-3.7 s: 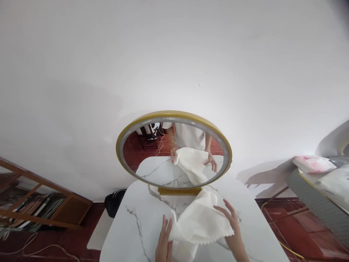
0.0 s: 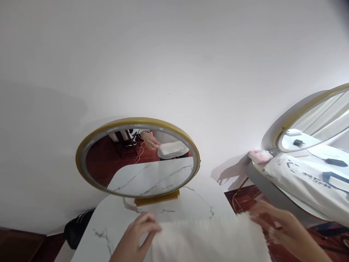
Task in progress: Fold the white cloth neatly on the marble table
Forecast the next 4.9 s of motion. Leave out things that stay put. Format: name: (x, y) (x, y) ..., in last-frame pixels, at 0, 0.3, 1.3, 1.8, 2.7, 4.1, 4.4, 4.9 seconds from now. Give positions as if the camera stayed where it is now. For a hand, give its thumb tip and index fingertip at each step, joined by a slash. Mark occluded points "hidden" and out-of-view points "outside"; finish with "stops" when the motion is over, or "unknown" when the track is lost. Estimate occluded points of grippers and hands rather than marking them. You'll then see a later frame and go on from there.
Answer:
white cloth: (210, 242) (201, 213) (197, 202) (200, 198) (203, 205) (201, 218) (197, 222) (161, 238)
left hand: (161, 216)/(166, 224) (187, 223)/(187, 208) unknown
right hand: (243, 208)/(244, 211) (212, 211)/(209, 200) (212, 215)/(210, 205) (207, 194)/(207, 183) (210, 203)/(209, 191) (213, 236)/(212, 220) (211, 250)/(208, 230) outside/(166, 243)

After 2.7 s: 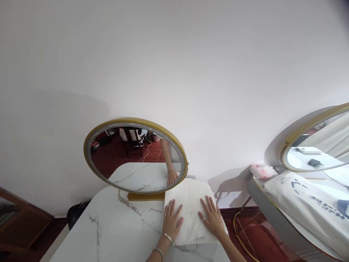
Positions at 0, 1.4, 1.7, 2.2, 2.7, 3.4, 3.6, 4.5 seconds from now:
white cloth: (192, 213) (187, 225) (183, 228) (145, 236) (138, 235) (97, 241) (99, 238) (103, 232)
left hand: (179, 216)/(182, 205) (173, 234)/(178, 219) (167, 213)/(165, 200) (133, 218)/(133, 205) (172, 215)/(173, 200) (127, 212)/(132, 200) (115, 220)/(117, 206) (87, 233)/(89, 217)
right hand: (200, 212)/(201, 200) (197, 247)/(198, 229) (193, 261)/(192, 238) outside/(147, 241) outside/(149, 240) outside/(101, 242) (113, 229)/(112, 214) (113, 209)/(112, 208)

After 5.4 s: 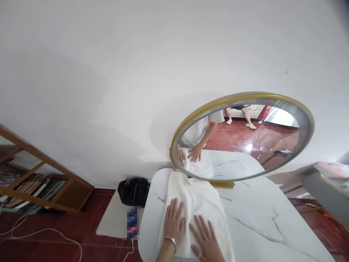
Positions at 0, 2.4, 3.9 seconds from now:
white cloth: (194, 213) (290, 162) (213, 141)
left hand: (181, 217)/(183, 202) (290, 102)/(278, 103) (187, 126)/(188, 113)

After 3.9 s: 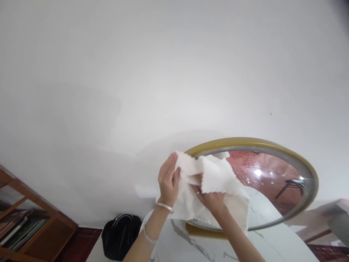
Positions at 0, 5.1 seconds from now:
white cloth: (207, 186) (231, 246)
left hand: (177, 170)/(177, 156) (207, 247)/(211, 231)
right hand: (195, 185)/(197, 175) outside/(223, 254)

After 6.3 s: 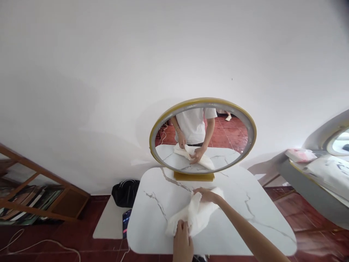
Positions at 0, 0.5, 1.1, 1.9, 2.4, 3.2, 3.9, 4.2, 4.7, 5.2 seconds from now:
white cloth: (195, 211) (193, 217) (209, 210) (310, 220) (321, 211) (257, 214) (239, 209) (232, 196) (243, 209) (238, 187)
left hand: (184, 238)/(189, 223) (177, 230)/(177, 220) (183, 229)/(183, 229) (245, 203)/(238, 209) (267, 214)/(259, 214) (233, 203)/(227, 189) (221, 182)/(212, 173) (216, 168)/(211, 171) (237, 201)/(235, 188) (232, 188)/(227, 176)
right hand: (193, 195)/(195, 195) (208, 200)/(200, 199) unknown

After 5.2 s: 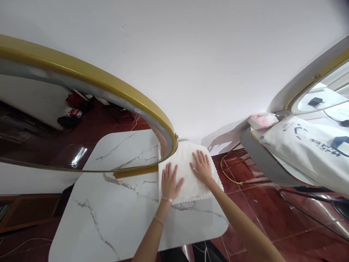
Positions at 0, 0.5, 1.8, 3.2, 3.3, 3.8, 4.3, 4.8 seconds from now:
white cloth: (188, 173) (189, 187) (195, 191) (168, 204) (161, 204) (128, 212) (147, 209) (117, 217)
left hand: (181, 176)/(177, 164) (182, 198)/(179, 184) (188, 200)/(183, 185) (161, 181)/(159, 170) (155, 181)/(153, 170) (132, 189)/(138, 177) (165, 183)/(163, 169) (137, 189)/(136, 176)
right hand: (191, 162)/(192, 153) (197, 183)/(197, 170) (204, 192)/(206, 179) (170, 235)/(164, 214) (162, 246)/(153, 223) (126, 245)/(119, 230) (155, 223)/(156, 206) (120, 238)/(121, 217)

